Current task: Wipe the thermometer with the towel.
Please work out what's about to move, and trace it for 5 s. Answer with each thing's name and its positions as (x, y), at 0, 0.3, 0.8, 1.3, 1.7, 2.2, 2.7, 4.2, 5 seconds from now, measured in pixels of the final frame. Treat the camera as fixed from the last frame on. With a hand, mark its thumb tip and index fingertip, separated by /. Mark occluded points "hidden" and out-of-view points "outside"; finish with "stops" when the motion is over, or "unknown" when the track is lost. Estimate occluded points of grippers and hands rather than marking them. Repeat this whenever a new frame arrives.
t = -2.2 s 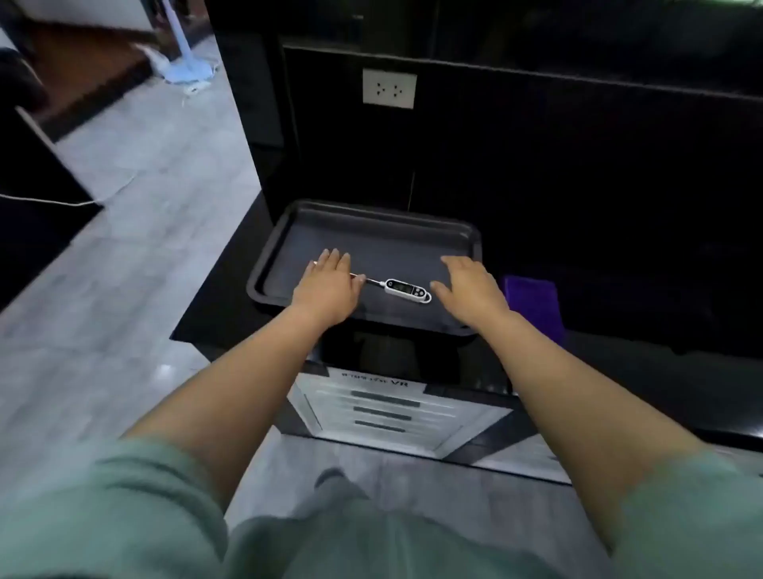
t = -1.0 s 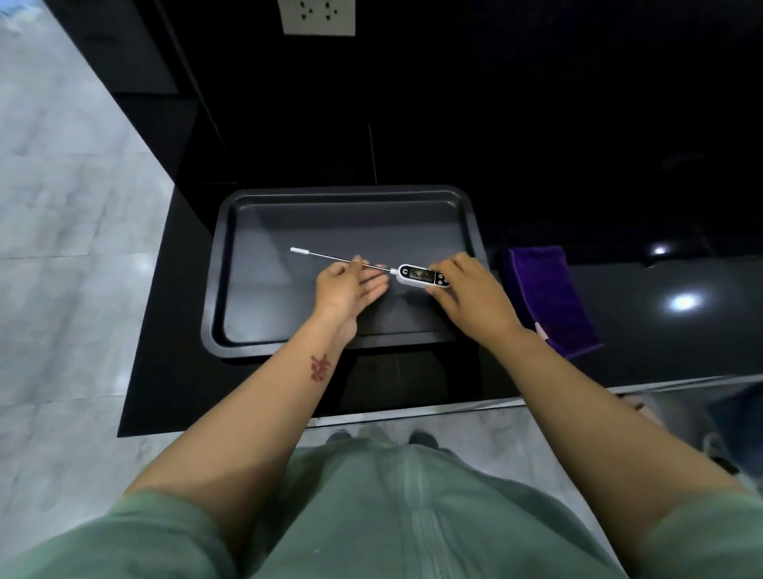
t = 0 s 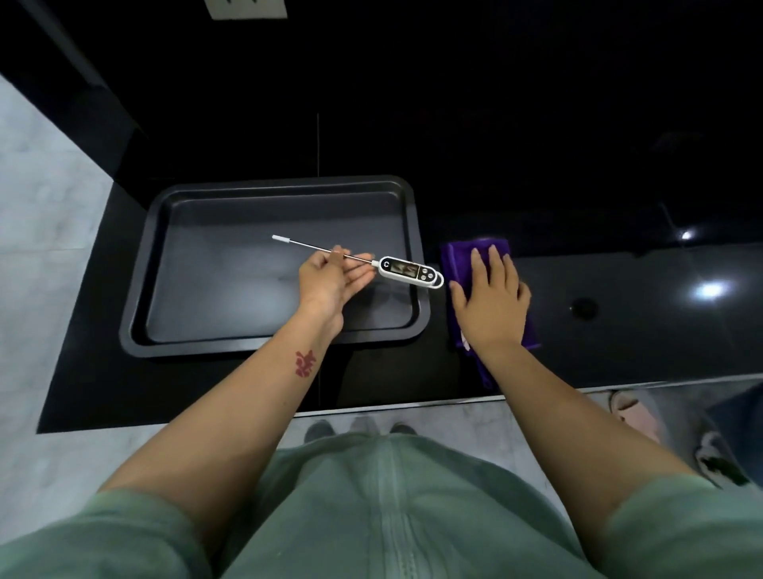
white digital probe thermometer: (378, 264) (373, 258) (321, 245) (303, 254) (309, 257) (314, 257) (312, 258) (279, 225) (288, 222)
purple towel: (477, 275) (481, 274) (396, 269) (365, 298) (367, 297) (370, 303) (367, 310) (345, 294) (345, 294)
left hand: (335, 249)/(349, 255) (330, 244)/(345, 250) (281, 235)/(292, 240) (272, 238)/(278, 242) (274, 233)/(286, 238) (260, 210)/(267, 216) (261, 200)/(268, 211) (260, 174)/(257, 183) (273, 180)/(274, 184)
right hand: (457, 281)/(479, 252) (477, 280)/(486, 257) (406, 241)/(396, 217) (345, 248)/(349, 242) (341, 265)/(355, 245) (342, 252)/(352, 249) (338, 248)/(351, 258) (318, 226)/(314, 242) (322, 217)/(312, 237)

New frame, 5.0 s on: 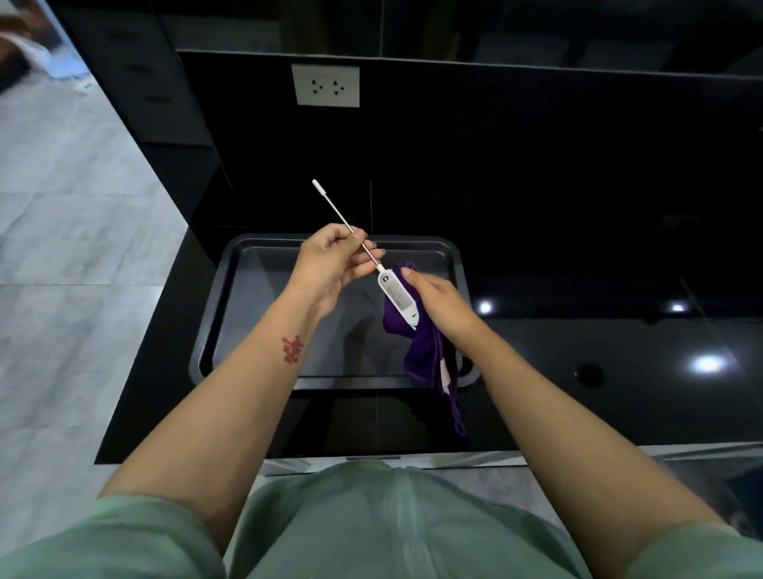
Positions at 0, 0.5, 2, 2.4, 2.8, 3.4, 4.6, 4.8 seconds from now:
white digital probe thermometer: (381, 271) (386, 275) (384, 278) (375, 270) (373, 253) (411, 283) (411, 278) (416, 291)
purple towel: (421, 338) (420, 336) (422, 330) (422, 330) (419, 327) (445, 306) (428, 310) (443, 296)
left hand: (362, 235)/(364, 238) (369, 235)/(369, 242) (364, 242)/(358, 248) (349, 235)/(343, 242) (386, 254)/(377, 280) (402, 319)/(404, 309) (403, 308)/(403, 310) (403, 320)/(404, 323)
right hand: (402, 268)/(389, 285) (397, 271)/(388, 287) (396, 271)/(397, 288) (398, 279)/(399, 293) (401, 270)/(399, 281) (450, 248)/(435, 266) (411, 261)/(408, 266) (437, 243)/(434, 250)

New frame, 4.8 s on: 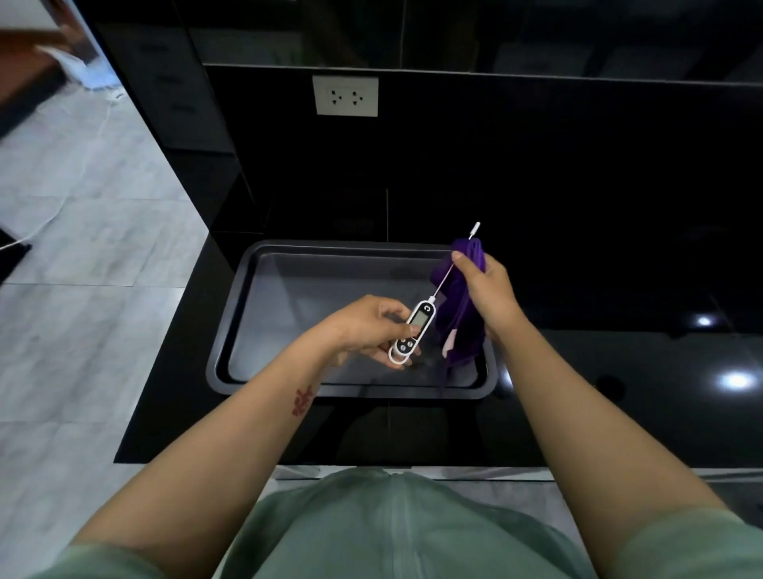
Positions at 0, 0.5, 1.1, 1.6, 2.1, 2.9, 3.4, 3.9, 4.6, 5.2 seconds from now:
white digital probe thermometer: (430, 301) (422, 299) (416, 293) (385, 315) (358, 304) (405, 325) (426, 321) (424, 315) (418, 308) (410, 298)
purple towel: (458, 306) (440, 315) (432, 332) (459, 318) (455, 333) (456, 313) (449, 305) (450, 302) (438, 305) (422, 323)
left hand: (417, 329)/(418, 332) (411, 330)/(412, 332) (406, 322)/(409, 324) (360, 334)/(371, 335) (330, 307)/(340, 308) (387, 348)/(385, 344) (416, 352)/(412, 346) (416, 347)/(412, 341) (408, 338)/(406, 334) (402, 327)/(398, 325)
right hand: (453, 252)/(450, 259) (438, 256)/(428, 272) (423, 267)/(417, 279) (487, 249)/(470, 260) (449, 274)/(451, 276) (479, 254)/(471, 263) (476, 246)/(464, 253) (476, 245)/(464, 251) (452, 250)/(448, 257) (425, 268)/(422, 270)

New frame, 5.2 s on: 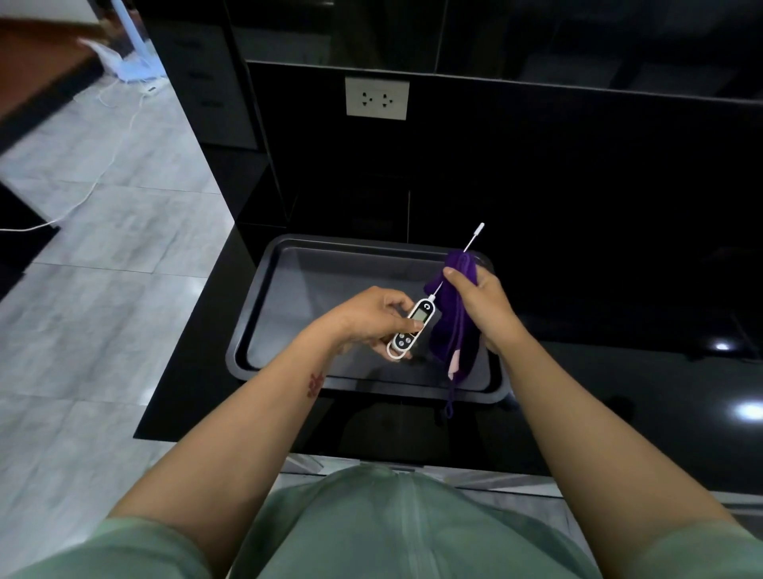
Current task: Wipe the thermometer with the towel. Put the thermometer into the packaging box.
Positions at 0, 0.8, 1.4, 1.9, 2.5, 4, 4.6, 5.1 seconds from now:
white digital probe thermometer: (430, 298) (453, 286) (480, 307) (480, 307) (434, 296) (394, 338) stops
purple towel: (454, 315) (502, 325) (555, 367) stops
left hand: (421, 326)/(417, 324) (447, 314)/(441, 314) (478, 333)/(470, 333) (478, 332)/(471, 332) (445, 323)/(434, 321) (395, 355)/(377, 324) (381, 419)/(361, 376) (368, 524)/(342, 472)
right hand: (446, 270)/(442, 272) (496, 273)/(493, 275) (546, 323)/(548, 318) (549, 336)/(554, 306) (498, 309)/(515, 275) (437, 352)/(441, 321) (465, 424)/(475, 386) (489, 470)/(505, 431)

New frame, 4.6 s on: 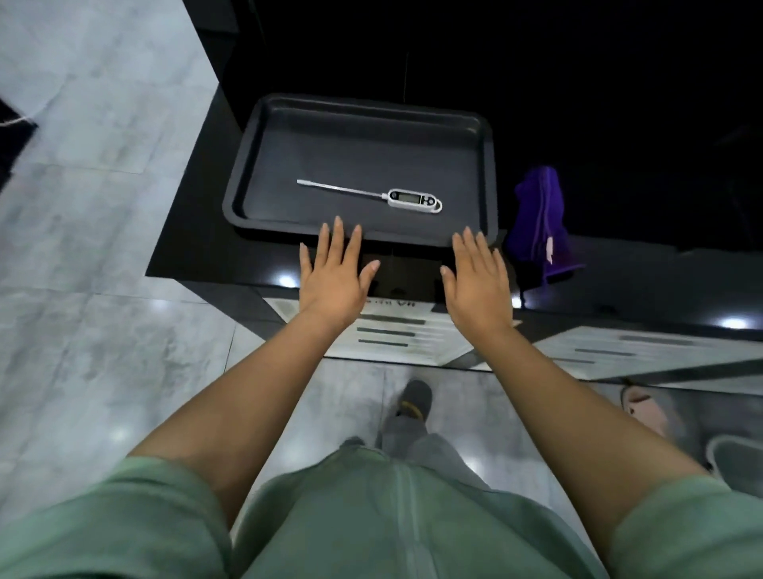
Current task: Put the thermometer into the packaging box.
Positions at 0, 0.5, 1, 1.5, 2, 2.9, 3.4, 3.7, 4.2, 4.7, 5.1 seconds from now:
white drawer: (391, 320) (391, 320) (391, 320) (389, 321) (378, 343) (392, 361) stops
white packaging backing card with barcode: hidden hidden hidden hidden (373, 368) (373, 368) (373, 368) (379, 364) (376, 369) (377, 368) (354, 292)
clear plastic blister package: hidden hidden hidden hidden hidden (369, 366) (369, 366) (376, 359) (373, 364) (366, 380) (342, 304)
left hand: (372, 258)/(353, 224) (360, 344)/(337, 308) (371, 326)/(364, 331) (348, 311)/(370, 318) (336, 354)/(376, 354) (312, 380)/(276, 379) (376, 368)/(355, 333) (366, 364)/(356, 336) (369, 354)/(350, 345) (368, 330)/(342, 327) (309, 270)/(262, 247)
right hand: (450, 265)/(462, 234) (469, 304)/(487, 274) (471, 300)/(491, 273) (472, 298)/(493, 273) (471, 301)/(492, 273) (427, 379)/(443, 347) (394, 374)/(413, 336) (398, 376)/(408, 343) (401, 366)/(408, 357) (408, 359)/(416, 348) (407, 307)/(412, 307)

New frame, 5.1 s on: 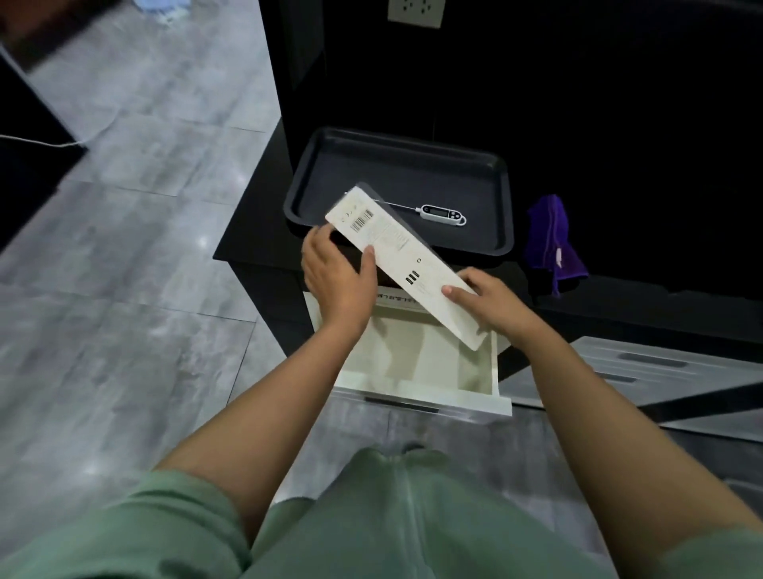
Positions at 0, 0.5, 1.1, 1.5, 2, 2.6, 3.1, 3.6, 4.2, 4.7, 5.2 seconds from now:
white digital probe thermometer: (420, 210) (420, 210) (420, 210) (420, 210) (420, 210) (420, 211) (403, 176) (390, 196) (379, 201) (378, 192) (352, 180)
white packaging backing card with barcode: (405, 265) (394, 223) (384, 178) (447, 159) (475, 191) (484, 197) (484, 197) (484, 197) (484, 197) (471, 204) (453, 175)
clear plastic blister package: (410, 255) (398, 223) (393, 201) (389, 200) (393, 199) (386, 197) (371, 186) (371, 180) (373, 172) (379, 162) (351, 152)
left hand: (367, 248)/(330, 228) (383, 214)/(406, 226) (356, 168)/(404, 192) (369, 184)/(396, 204) (367, 189)/(392, 203) (367, 194)/(379, 200) (358, 187)/(370, 190) (358, 181)/(371, 185) (363, 180)/(383, 184) (391, 193)/(385, 181) (366, 180)/(367, 180)
right hand: (443, 286)/(446, 289) (420, 274)/(431, 237) (402, 232)/(414, 212) (443, 214)/(477, 206) (472, 231)/(490, 212) (441, 222)/(439, 204) (417, 196)/(422, 177) (406, 208)/(404, 192) (443, 183)/(447, 170) (457, 212)/(487, 194) (468, 176)/(458, 176)

